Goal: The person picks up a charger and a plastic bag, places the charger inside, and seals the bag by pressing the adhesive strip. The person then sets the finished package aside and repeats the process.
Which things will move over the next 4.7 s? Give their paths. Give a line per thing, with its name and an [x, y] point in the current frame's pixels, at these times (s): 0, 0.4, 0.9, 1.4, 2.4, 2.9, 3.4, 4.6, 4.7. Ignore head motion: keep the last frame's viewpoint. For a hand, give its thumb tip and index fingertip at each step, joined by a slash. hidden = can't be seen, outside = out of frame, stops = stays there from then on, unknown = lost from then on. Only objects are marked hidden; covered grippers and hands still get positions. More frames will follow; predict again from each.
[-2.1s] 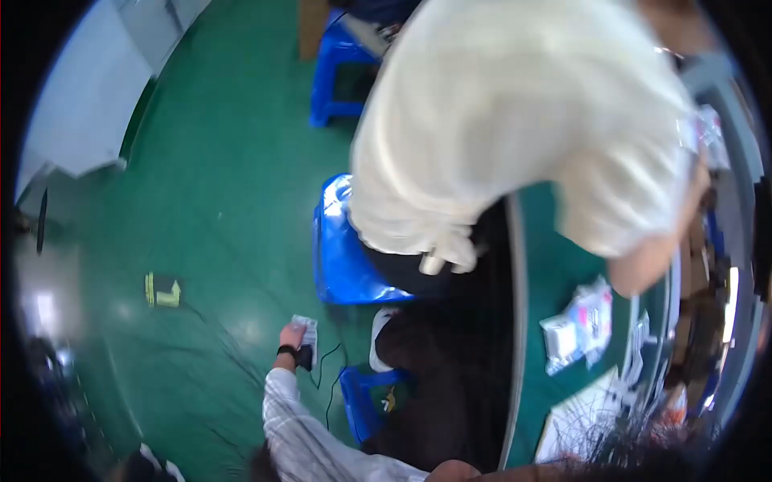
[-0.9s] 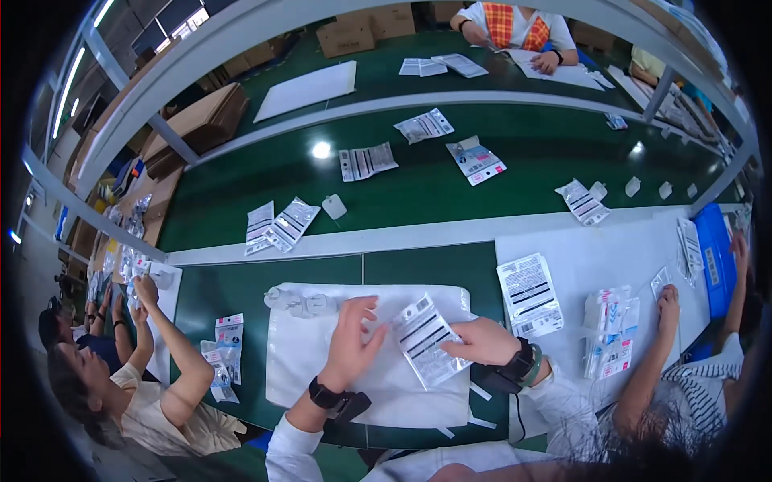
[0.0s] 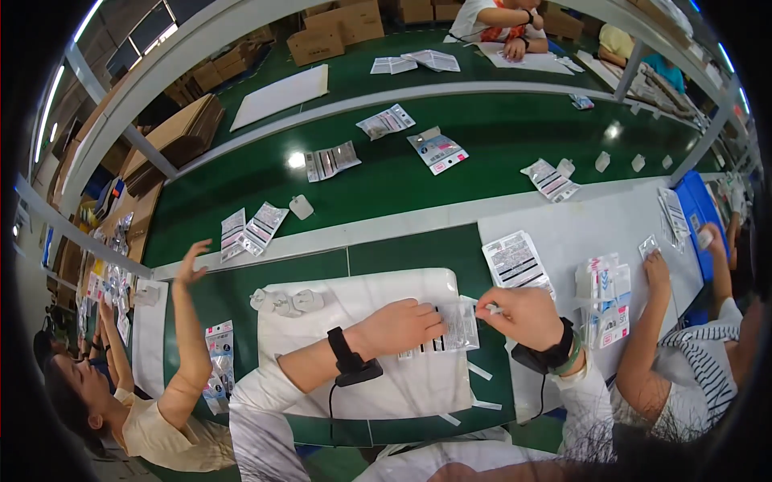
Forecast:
printed plastic bag: [442, 329] [436, 313] [439, 317] [444, 317] [461, 316] [469, 315] [461, 307] [467, 299] [463, 299]
white charger: [302, 207] [302, 207] [302, 207] [302, 207] [287, 210] [356, 247] [493, 304] hidden hidden
left hand: [425, 336]/[432, 332] [429, 329]/[433, 323] [432, 346]/[442, 339] [420, 368]/[435, 351] [471, 325]/[473, 312] [455, 325]/[460, 315] [454, 317]/[461, 306] [463, 296]/[466, 290] [462, 294]/[464, 287]
right hand: [481, 316]/[485, 307] [469, 307]/[470, 297] [441, 314]/[426, 296] [458, 355]/[431, 293] [289, 221]/[295, 200] [389, 249]/[367, 230] [499, 314]/[499, 291] [479, 317]/[475, 300] [479, 317]/[473, 299]

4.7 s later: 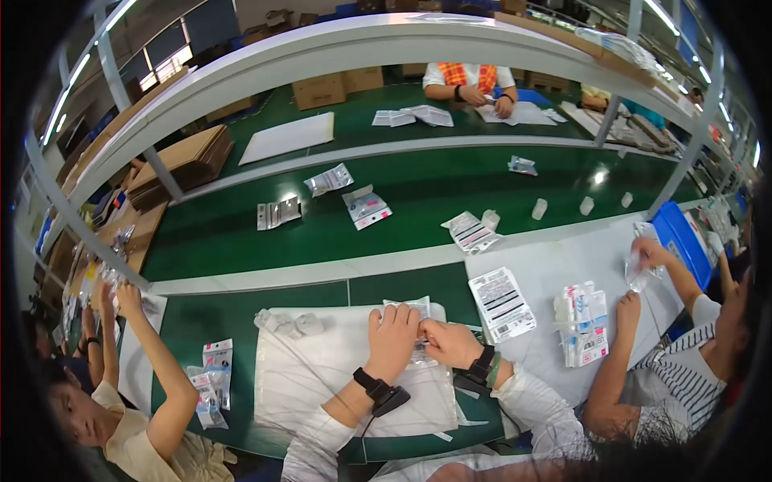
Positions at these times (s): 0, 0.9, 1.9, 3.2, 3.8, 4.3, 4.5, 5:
printed plastic bag: [411, 330] [415, 341] [423, 334] [441, 333] [443, 330] [449, 325] [457, 327] [416, 224]
left hand: [411, 326]/[412, 320] [387, 375]/[399, 354] [397, 379]/[408, 360] [415, 376]/[422, 348] [424, 356]/[424, 337] [418, 347]/[417, 339] [420, 346]/[422, 339] [425, 348]/[430, 338]
right hand: [427, 347]/[421, 331] [455, 345]/[430, 341] [415, 366]/[414, 360] [468, 336]/[452, 326] [467, 344]/[460, 324] [479, 322]/[479, 307] [455, 313]/[453, 294] [496, 262]/[493, 237]

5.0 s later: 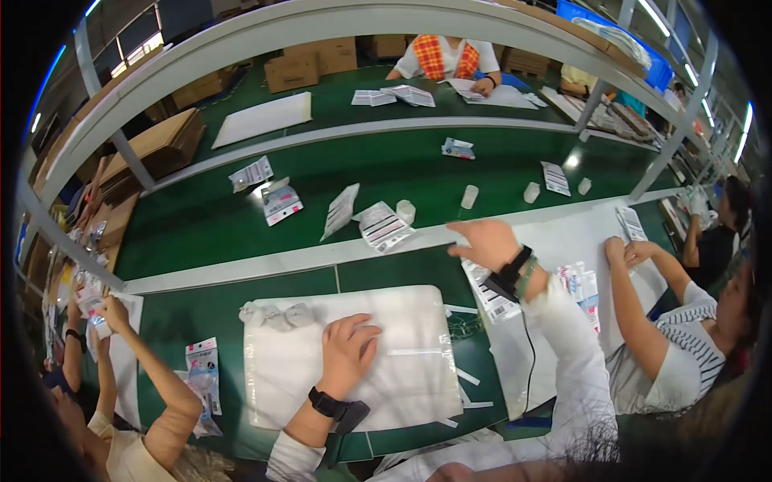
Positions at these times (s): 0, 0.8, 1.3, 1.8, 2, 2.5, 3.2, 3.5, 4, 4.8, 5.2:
printed plastic bag: [492, 293] [428, 321] [417, 334] [422, 337] [419, 338] [418, 341] [417, 337] [418, 340] [418, 341] [415, 326] [407, 327]
white charger: [405, 212] [405, 212] [405, 212] [405, 212] [405, 212] [405, 212] [405, 212] [405, 212] [405, 212] [392, 266] [432, 357]
left hand: [374, 342]/[378, 332] [370, 340]/[373, 326] [415, 352]/[414, 330] [427, 356]/[431, 347] [418, 363]/[423, 354] [406, 400]/[417, 380] [415, 356]/[419, 341] [415, 351]/[418, 335] [414, 357]/[431, 339] [424, 344]/[434, 323] [420, 346]/[425, 332]
right hand: [452, 252]/[450, 224] [424, 319]/[425, 305] [416, 323]/[400, 307] [421, 325]/[401, 317] [419, 330]/[398, 322] [439, 367]/[402, 321] [445, 372]/[404, 318] [441, 371]/[404, 316] [423, 241]/[414, 236] [405, 248]/[402, 248] [446, 354]/[433, 339]

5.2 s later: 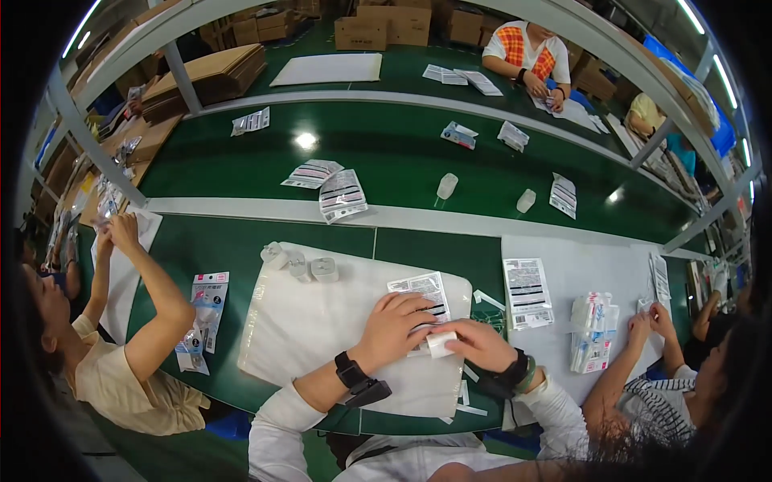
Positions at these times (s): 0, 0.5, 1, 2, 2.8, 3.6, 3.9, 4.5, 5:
left hand: [425, 331]/[434, 317] [428, 324]/[435, 315] [424, 331]/[443, 317] [414, 312]/[423, 301] [410, 298]/[414, 291] [390, 338]/[409, 318] [382, 338]/[399, 324] [388, 354]/[406, 337] [396, 366]/[406, 335]
right hand: [448, 345]/[440, 326] [446, 351]/[446, 326] [435, 321]/[445, 299] [432, 313]/[432, 293] [423, 322]/[421, 301] [459, 326]/[437, 314] [469, 321]/[445, 314] [469, 320]/[451, 311] [408, 352]/[413, 342]

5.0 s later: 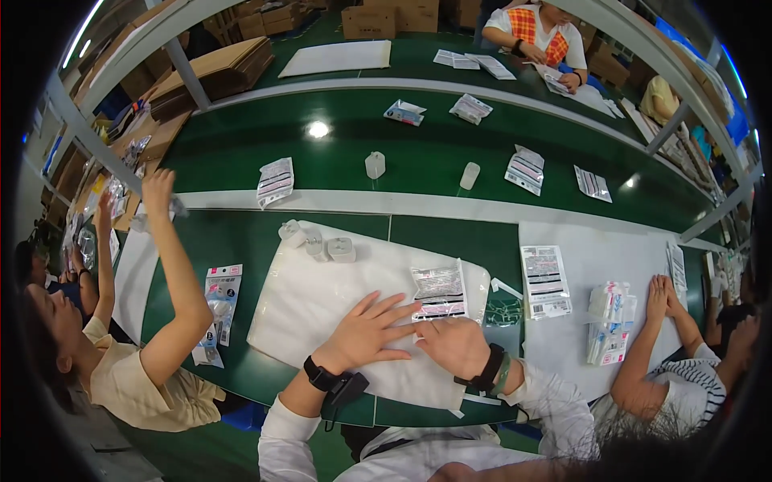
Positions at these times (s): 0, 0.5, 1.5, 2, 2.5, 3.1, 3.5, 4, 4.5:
printed plastic bag: [439, 300] [438, 301] [444, 305] [444, 301] [443, 298] [482, 238] [549, 190] stops
white charger: [375, 165] [375, 165] [375, 165] [375, 165] [375, 165] [375, 165] [375, 165] [308, 155] [307, 278]
white charger: [469, 176] [469, 176] [469, 176] [469, 176] [469, 176] [469, 176] [469, 176] [413, 171] [387, 277]
left hand: [407, 357]/[418, 325] [407, 353]/[415, 328] [406, 347]/[417, 314] [412, 328]/[416, 308] [405, 320]/[409, 307] [337, 247]/[337, 240] [313, 172]/[315, 157] [297, 175]/[296, 154] [306, 290]/[299, 264]
right hand: [419, 342]/[424, 332] [421, 341]/[428, 335] [468, 312]/[445, 302] [456, 320]/[455, 300] [464, 314]/[462, 294] [490, 233]/[497, 204] [439, 190]/[449, 160] [394, 196]/[403, 176] [389, 297]/[385, 263]

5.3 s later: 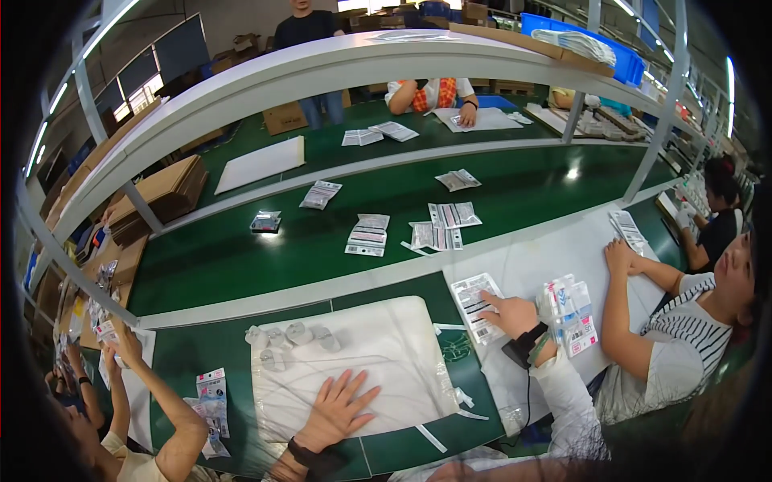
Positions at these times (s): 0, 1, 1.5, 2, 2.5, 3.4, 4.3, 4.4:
printed plastic bag: [480, 306] [419, 332] [436, 326] [440, 326] [441, 332] [447, 323] hidden hidden
right hand: [482, 317]/[484, 298] [422, 338]/[415, 321] [426, 331]/[418, 317] [429, 327]/[422, 314] [431, 320]/[421, 313] [448, 359]/[410, 323] [372, 338]/[364, 312] [344, 349]/[330, 328]

